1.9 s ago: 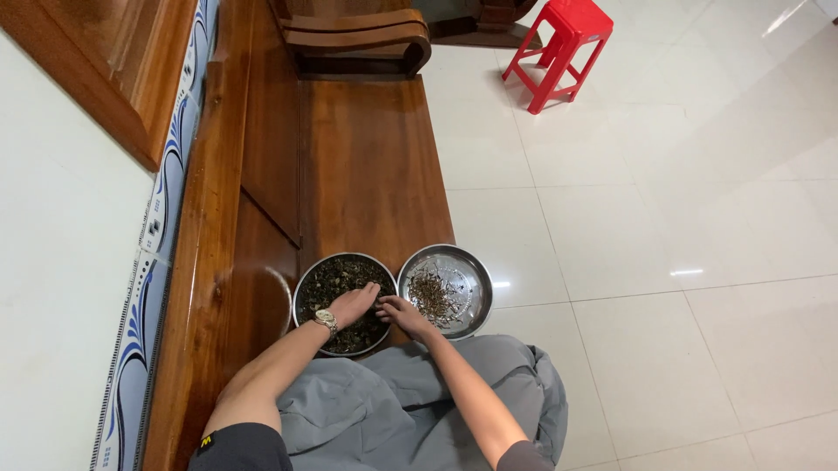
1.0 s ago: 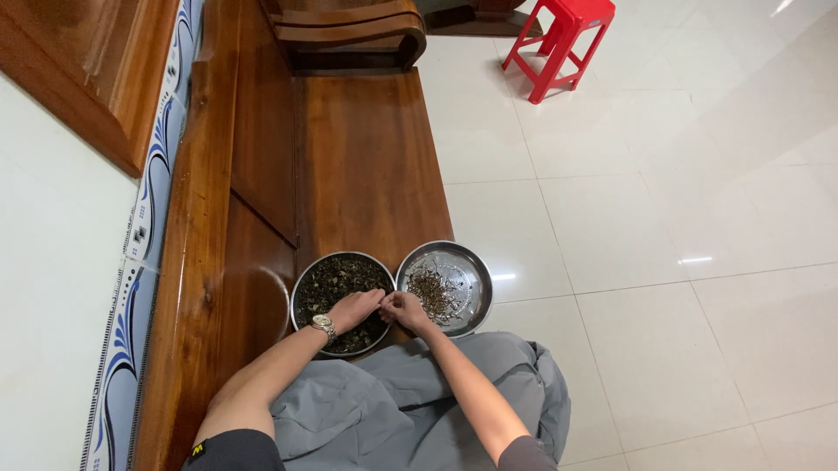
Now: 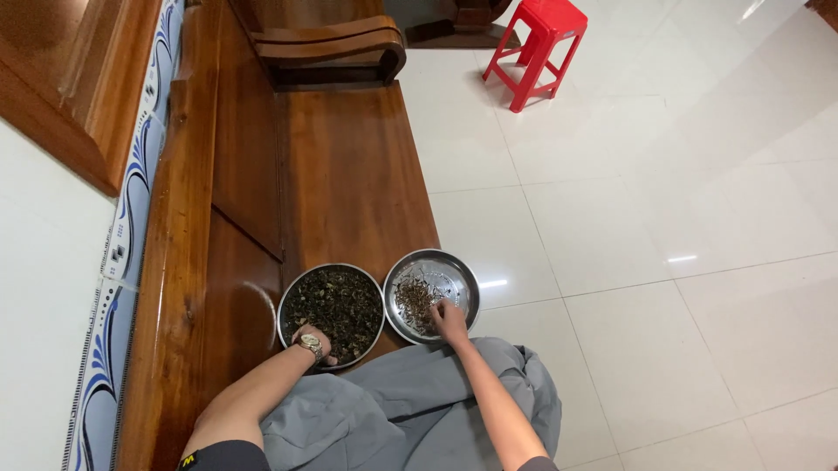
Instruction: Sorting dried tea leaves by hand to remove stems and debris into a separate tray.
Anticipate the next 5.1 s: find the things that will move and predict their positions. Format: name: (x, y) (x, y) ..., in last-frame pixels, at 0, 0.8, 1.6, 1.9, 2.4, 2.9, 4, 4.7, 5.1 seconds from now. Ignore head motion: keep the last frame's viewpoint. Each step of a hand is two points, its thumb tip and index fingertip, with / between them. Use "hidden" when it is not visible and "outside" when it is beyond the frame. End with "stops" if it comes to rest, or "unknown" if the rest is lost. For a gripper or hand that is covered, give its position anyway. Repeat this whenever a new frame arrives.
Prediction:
small dried tea stem: hidden hidden hidden hidden hidden hidden (367, 338) (390, 321) hidden
left hand: (331, 356)/(311, 351) (321, 337)/(320, 326) (309, 343)/(309, 348) (309, 344)/(310, 346) (334, 357)/(325, 353) (337, 363)/(333, 350) (348, 341)/(345, 341) (348, 347)/(335, 349) (317, 365)/(315, 367)
right hand: (431, 304)/(435, 309) (431, 319)/(432, 320) (425, 321)/(426, 320) (425, 319)/(424, 321) (422, 322)/(423, 323) (421, 322)/(422, 324) (369, 341)/(369, 337) (387, 323)/(390, 327) (422, 319)/(422, 324)

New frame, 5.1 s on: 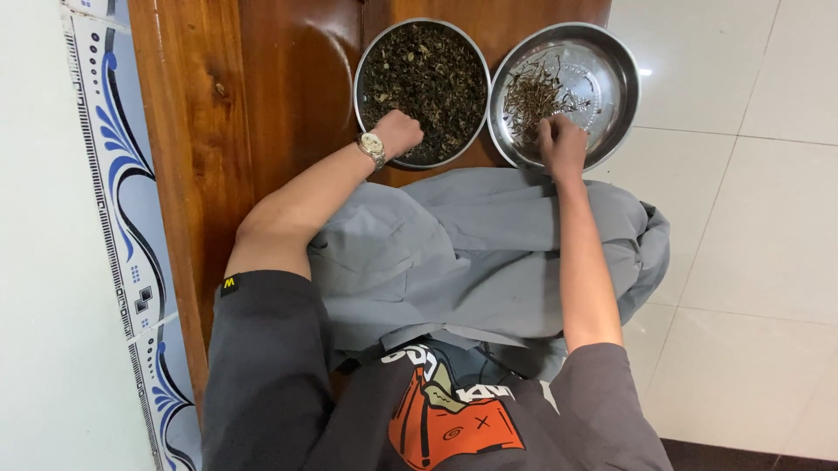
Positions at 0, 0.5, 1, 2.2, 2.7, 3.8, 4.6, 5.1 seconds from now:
small dried tea stem: hidden hidden hidden (481, 108) (479, 113) (566, 114) hidden hidden
left hand: (403, 138)/(401, 140) (395, 143)/(396, 145) (401, 135)/(399, 133) (469, 110)/(476, 106) (470, 122)/(470, 114) (441, 144)/(417, 125) (414, 102)/(412, 106) (414, 112)/(414, 118)
right hand: (543, 121)/(540, 127) (543, 120)/(542, 125) (541, 123)/(542, 127) (473, 114)/(475, 119) (472, 114)/(472, 124) (562, 118)/(563, 115) (541, 125)/(546, 123) (542, 121)/(544, 121)

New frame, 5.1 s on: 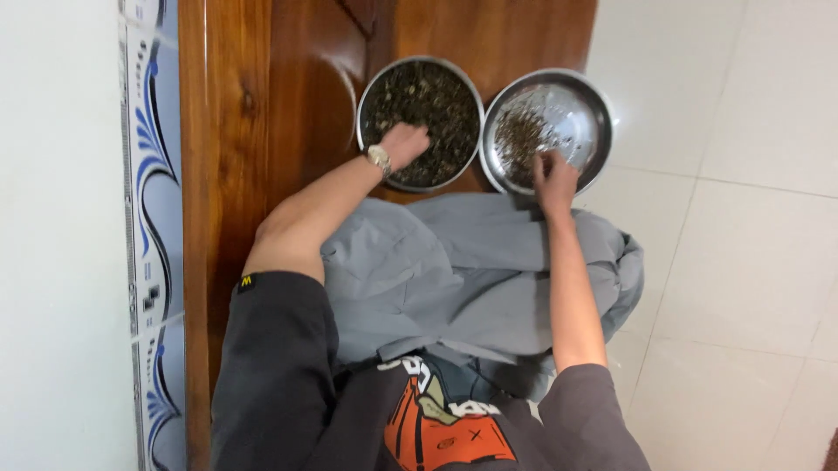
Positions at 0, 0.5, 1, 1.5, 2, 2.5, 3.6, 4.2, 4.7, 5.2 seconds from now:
small dried tea stem: hidden hidden hidden hidden hidden (467, 144) (540, 155) hidden hidden hidden
left hand: (416, 143)/(416, 148) (416, 143)/(422, 145) (421, 144)/(426, 144) (429, 152)/(433, 140) (450, 149)/(455, 143) (457, 157)/(458, 150) (410, 147)/(405, 144) (427, 148)/(432, 139) (428, 152)/(430, 149) (431, 142)/(433, 140)
right hand: (536, 155)/(538, 156) (538, 152)/(540, 150) (538, 154)/(536, 154) (536, 153)/(533, 153) (463, 151)/(464, 150) (462, 146)/(464, 145) (535, 154)/(538, 157) (534, 153)/(534, 155) (533, 156)/(532, 157) (457, 158)/(458, 147)

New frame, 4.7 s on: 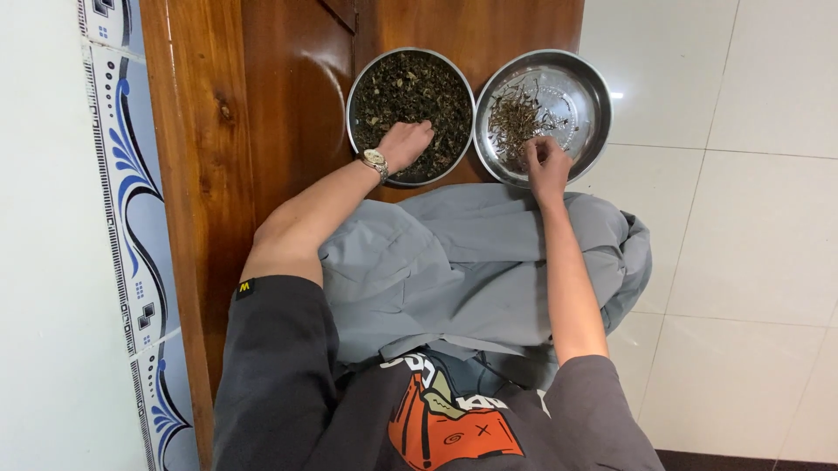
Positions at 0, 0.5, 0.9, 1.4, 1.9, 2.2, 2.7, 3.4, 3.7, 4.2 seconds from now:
small dried tea stem: hidden hidden (434, 127) (496, 135) hidden hidden hidden hidden hidden hidden
left hand: (422, 144)/(423, 140) (423, 134)/(425, 131) (427, 124)/(429, 121) (392, 137)/(397, 134) (396, 149)/(400, 149) (413, 139)/(418, 124) (406, 131)/(408, 128) (416, 123)/(426, 117) (441, 129)/(456, 110) (455, 128)/(453, 130)
right hand: (529, 140)/(528, 142) (451, 149)/(452, 137) (427, 132)/(429, 131) (491, 138)/(490, 141) (508, 143)/(506, 143) (516, 137)/(520, 134) (523, 131)/(519, 132) (511, 134)/(509, 140) (489, 137)/(491, 140) (454, 127)/(451, 132)

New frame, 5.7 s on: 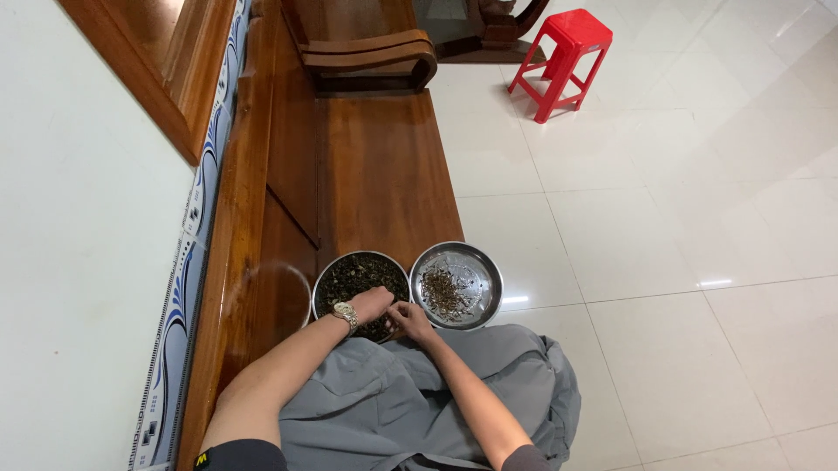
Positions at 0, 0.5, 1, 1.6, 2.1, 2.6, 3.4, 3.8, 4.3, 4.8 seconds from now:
small dried tea stem: hidden hidden hidden (399, 310) (439, 314) hidden hidden hidden hidden hidden
left hand: (385, 309)/(379, 311) (385, 311)/(380, 317) (371, 304)/(368, 311) (389, 315)/(387, 321) (439, 318)/(440, 314) (410, 304)/(410, 312) (321, 338)/(314, 329) (346, 326)/(341, 318) (360, 309)/(351, 314) (331, 306)/(334, 303)
right hand: (386, 305)/(385, 314) (385, 308)/(386, 318) (391, 305)/(389, 313) (391, 311)/(393, 320) (439, 315)/(441, 316) (460, 301)/(456, 315) (449, 308)/(452, 322) stops

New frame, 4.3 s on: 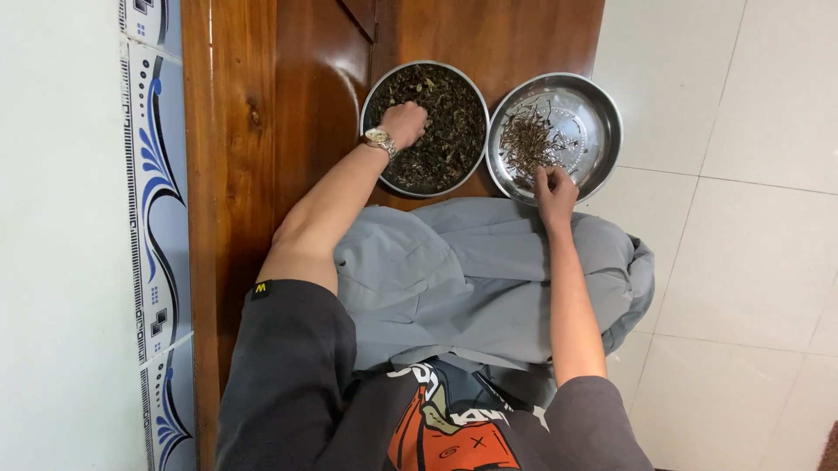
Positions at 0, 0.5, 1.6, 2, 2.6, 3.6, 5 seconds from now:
left hand: (424, 127)/(413, 132) (390, 114)/(394, 112) (415, 129)/(415, 133) (414, 114)/(415, 116) (414, 115)/(427, 112) (457, 129)/(454, 127) (463, 136)/(459, 133)
right hand: (540, 168)/(537, 176) (538, 168)/(536, 182) (532, 168)/(532, 175) (530, 160)/(526, 169) (530, 159)/(527, 167) (474, 143)/(475, 134) (463, 129)/(461, 131)

